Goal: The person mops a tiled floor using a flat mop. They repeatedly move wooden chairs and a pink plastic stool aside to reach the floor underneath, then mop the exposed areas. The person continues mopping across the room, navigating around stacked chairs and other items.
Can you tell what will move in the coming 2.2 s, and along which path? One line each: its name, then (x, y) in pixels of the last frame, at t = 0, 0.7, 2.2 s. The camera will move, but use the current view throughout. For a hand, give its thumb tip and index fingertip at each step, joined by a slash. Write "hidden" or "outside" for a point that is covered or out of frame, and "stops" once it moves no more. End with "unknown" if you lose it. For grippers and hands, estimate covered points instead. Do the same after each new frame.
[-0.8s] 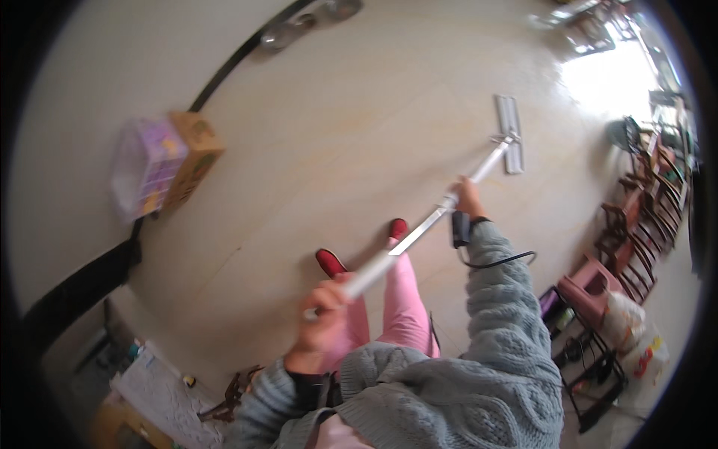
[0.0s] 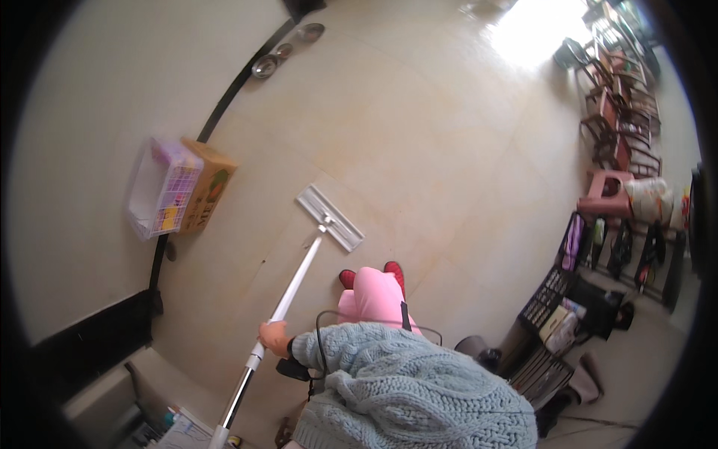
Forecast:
flat mop with white and silver handle: (278, 314) (421, 263) (336, 389)
left hand: outside (325, 373)/(319, 379) (249, 442)/(245, 443)
right hand: (258, 328)/(263, 328) (423, 235)/(424, 237) (365, 345)/(365, 348)

